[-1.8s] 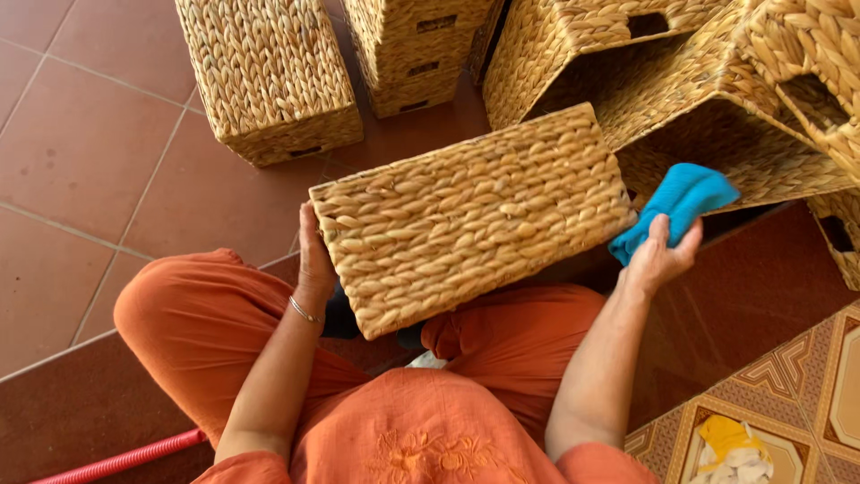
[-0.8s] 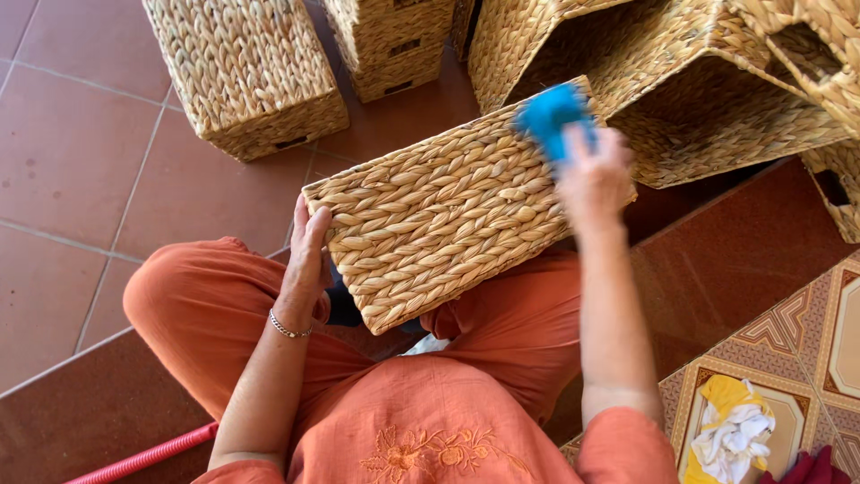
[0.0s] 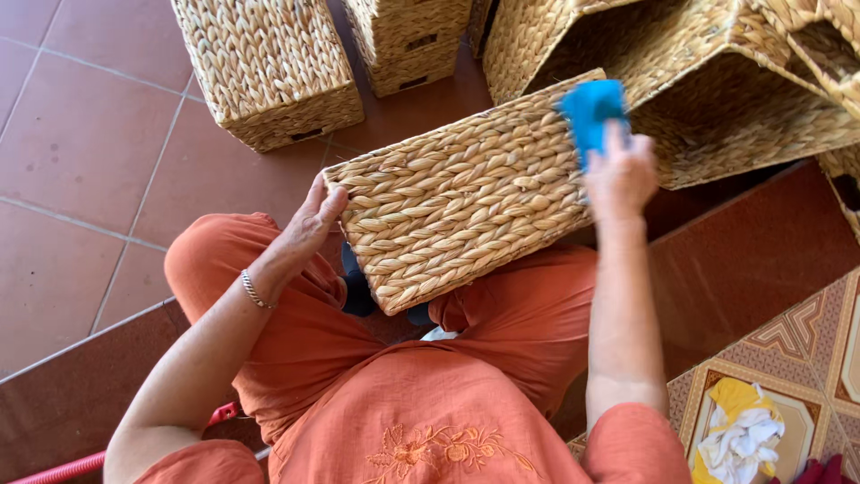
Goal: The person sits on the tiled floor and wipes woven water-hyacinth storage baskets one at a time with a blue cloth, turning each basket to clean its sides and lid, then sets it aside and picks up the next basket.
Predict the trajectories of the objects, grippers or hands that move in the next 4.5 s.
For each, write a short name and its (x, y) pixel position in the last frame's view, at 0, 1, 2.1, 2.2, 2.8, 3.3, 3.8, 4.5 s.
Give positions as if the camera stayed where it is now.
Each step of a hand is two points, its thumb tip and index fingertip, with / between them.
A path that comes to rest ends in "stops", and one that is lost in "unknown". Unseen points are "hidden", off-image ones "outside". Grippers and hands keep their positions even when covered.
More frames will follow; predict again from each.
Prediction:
blue cloth: (593, 118) (534, 136) (372, 210) (472, 133) (347, 227) (567, 118) (533, 163) (431, 149)
left hand: (338, 190)/(338, 171) (341, 172)/(343, 158) (346, 184)/(341, 163) (346, 185)/(341, 165) (328, 161)/(342, 152) (332, 168)/(344, 159) (345, 178)/(346, 160) (341, 168)/(345, 154)
right hand: (582, 152)/(599, 124) (533, 184)/(546, 158) (431, 226)/(411, 199) (501, 168)/(494, 138) (413, 238)/(392, 210) (563, 161)/(584, 135) (544, 205)/(558, 171) (469, 179)/(459, 154)

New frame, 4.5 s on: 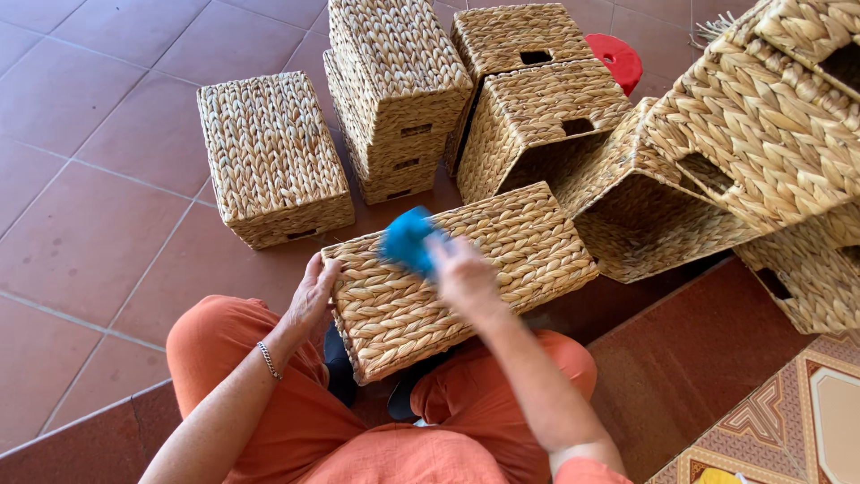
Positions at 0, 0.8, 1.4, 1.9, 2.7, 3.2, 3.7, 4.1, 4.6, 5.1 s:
blue cloth: (411, 242) (419, 240) (373, 307) (576, 247) (565, 225) (423, 280) (430, 266) (476, 204) (388, 286) (595, 249)
left hand: (334, 257)/(338, 247) (336, 261)/(342, 251) (338, 262)/(334, 249) (337, 264)/(334, 250) (332, 264)/(334, 252) (330, 268)/(330, 253) (327, 263)/(334, 250) (331, 266)/(335, 253) (351, 270)/(341, 249) (344, 265)/(339, 246)
right hand: (444, 266)/(435, 246) (447, 267)/(443, 243) (421, 335)/(414, 303) (560, 269)/(580, 252) (552, 244)/(570, 229) (454, 314)/(450, 289) (455, 307)/(460, 275) (487, 235)/(495, 216) (430, 318)/(426, 288) (581, 267)/(603, 245)

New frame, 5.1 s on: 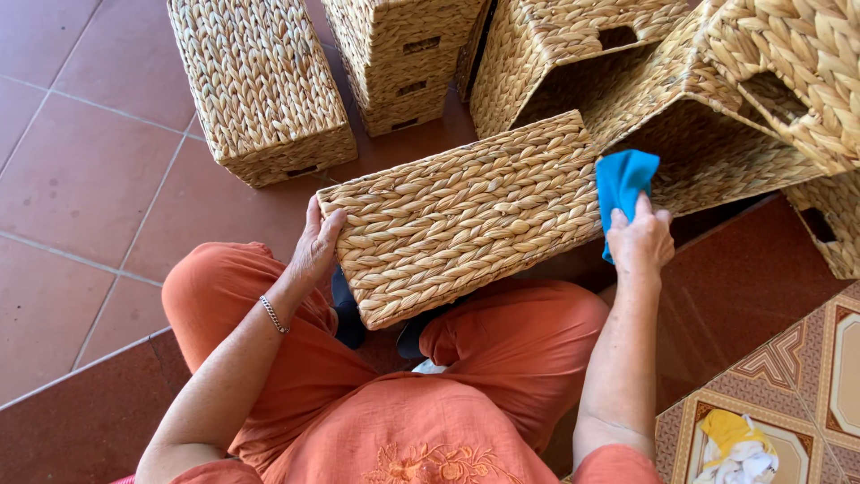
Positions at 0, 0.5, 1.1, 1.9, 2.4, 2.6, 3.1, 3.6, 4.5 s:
woven water-hyacinth basket: (470, 218) (468, 216) (469, 217) (430, 149) (444, 147) (431, 159) (400, 165) (388, 184) (387, 182)
blue cloth: (623, 190) (351, 248) (624, 170) (580, 134) (445, 197) (416, 180) (354, 199) (460, 126) (312, 211)
left hand: (340, 211)/(335, 190) (336, 211)/(332, 189) (350, 230)/(333, 203) (292, 186)/(277, 155) (258, 164)/(279, 149) (272, 151)/(287, 147) (288, 130)/(289, 114) (319, 145)/(319, 149) (316, 140)/(318, 156)
right hand: (605, 211)/(633, 185) (409, 260)/(393, 232) (609, 170)/(616, 160) (558, 178)/(598, 142) (449, 240)/(480, 211) (426, 220)/(443, 190) (382, 225)/(373, 184) (458, 152)/(476, 111) (340, 236)/(344, 195)

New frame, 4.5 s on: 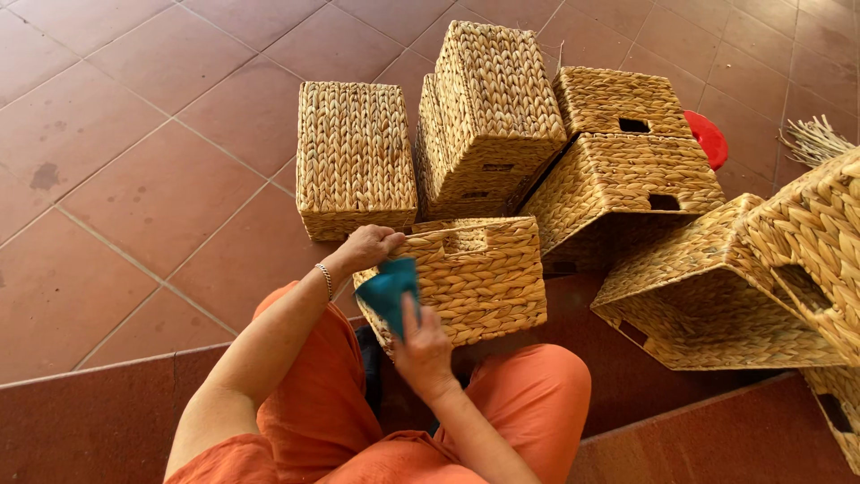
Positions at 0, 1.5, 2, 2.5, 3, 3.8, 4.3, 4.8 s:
woven water-hyacinth basket: (454, 282) (455, 267) (454, 266) (450, 266) (453, 269) (448, 266) (444, 281) (444, 284)
blue cloth: (391, 293) (392, 279) (444, 259) (547, 275) (430, 281) (492, 241) (377, 328) (472, 290)
left hand: (407, 233)/(400, 245) (409, 212)/(400, 222) (407, 209)/(398, 227) (405, 210)/(400, 224) (399, 211)/(398, 202) (388, 238)/(369, 222) (356, 285)/(358, 266) (353, 288)/(358, 271)
right hand: (407, 321)/(425, 288) (410, 301)/(421, 263) (435, 287)/(457, 260) (523, 286)/(556, 269) (439, 308)/(454, 271) (486, 264)/(512, 232) (390, 362)/(400, 321) (457, 323)/(484, 298)

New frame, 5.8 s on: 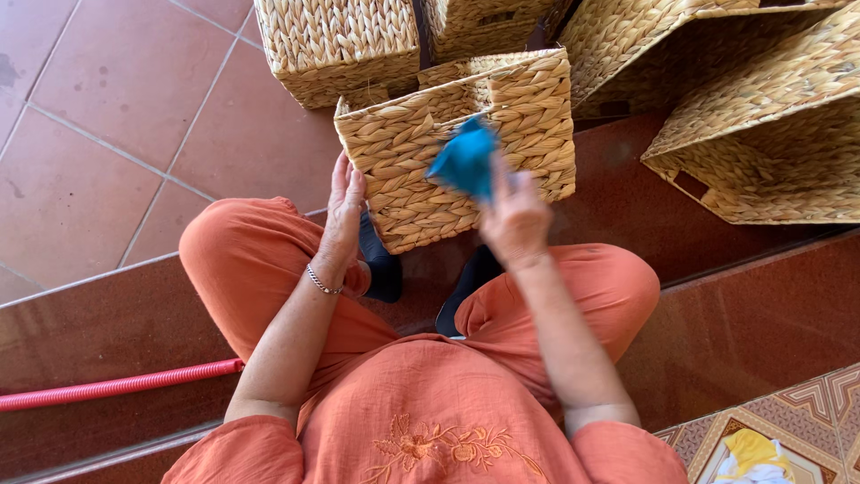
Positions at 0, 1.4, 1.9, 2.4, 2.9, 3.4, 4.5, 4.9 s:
blue cloth: (466, 160) (592, 131) (594, 130) (582, 119) (444, 152) (368, 203) (572, 132) (404, 211)
left hand: (355, 171)/(348, 147) (480, 128)/(486, 74) (485, 125)/(504, 60) (393, 97)/(385, 90) (387, 97)/(378, 116) (390, 97)/(380, 114) (390, 99)/(377, 109) (386, 106)/(374, 122)
right hand: (487, 195)/(501, 151) (570, 151)/(604, 127) (571, 151)/(604, 127) (543, 152)/(590, 123) (474, 188)/(471, 151) (408, 233)/(396, 192) (544, 161)/(590, 129) (435, 241)/(435, 204)

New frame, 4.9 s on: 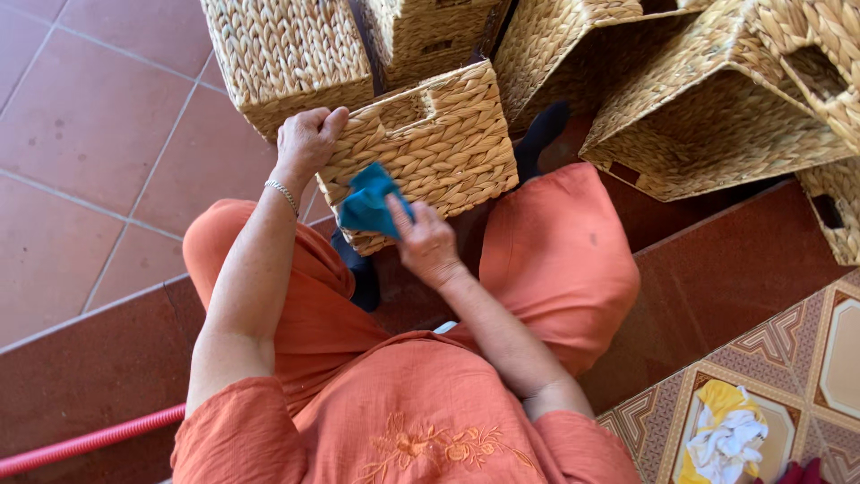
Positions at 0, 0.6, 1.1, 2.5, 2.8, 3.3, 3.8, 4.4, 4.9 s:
woven water-hyacinth basket: (414, 156) (419, 157) (411, 151) (390, 164) (441, 148) (411, 137) (405, 127) (408, 126) (417, 133)
blue cloth: (372, 202) (365, 188) (491, 104) (513, 151) (518, 148) (397, 155) (374, 159) (456, 54) (447, 62)
left hand: (347, 108)/(337, 126) (340, 114)/(332, 121) (345, 109)/(339, 120) (437, 90)/(416, 111) (347, 135)/(342, 159) (289, 163)/(297, 177) (299, 143)/(304, 149) (301, 129)/(303, 140) (311, 136)/(312, 149)
right hand: (405, 229)/(400, 190) (404, 212)/(394, 176) (482, 143)/(503, 108) (516, 166)/(509, 151) (513, 180)/(518, 155) (430, 188)/(426, 145) (421, 181)/(412, 156) (462, 90)/(475, 67) (458, 94)/(464, 57)

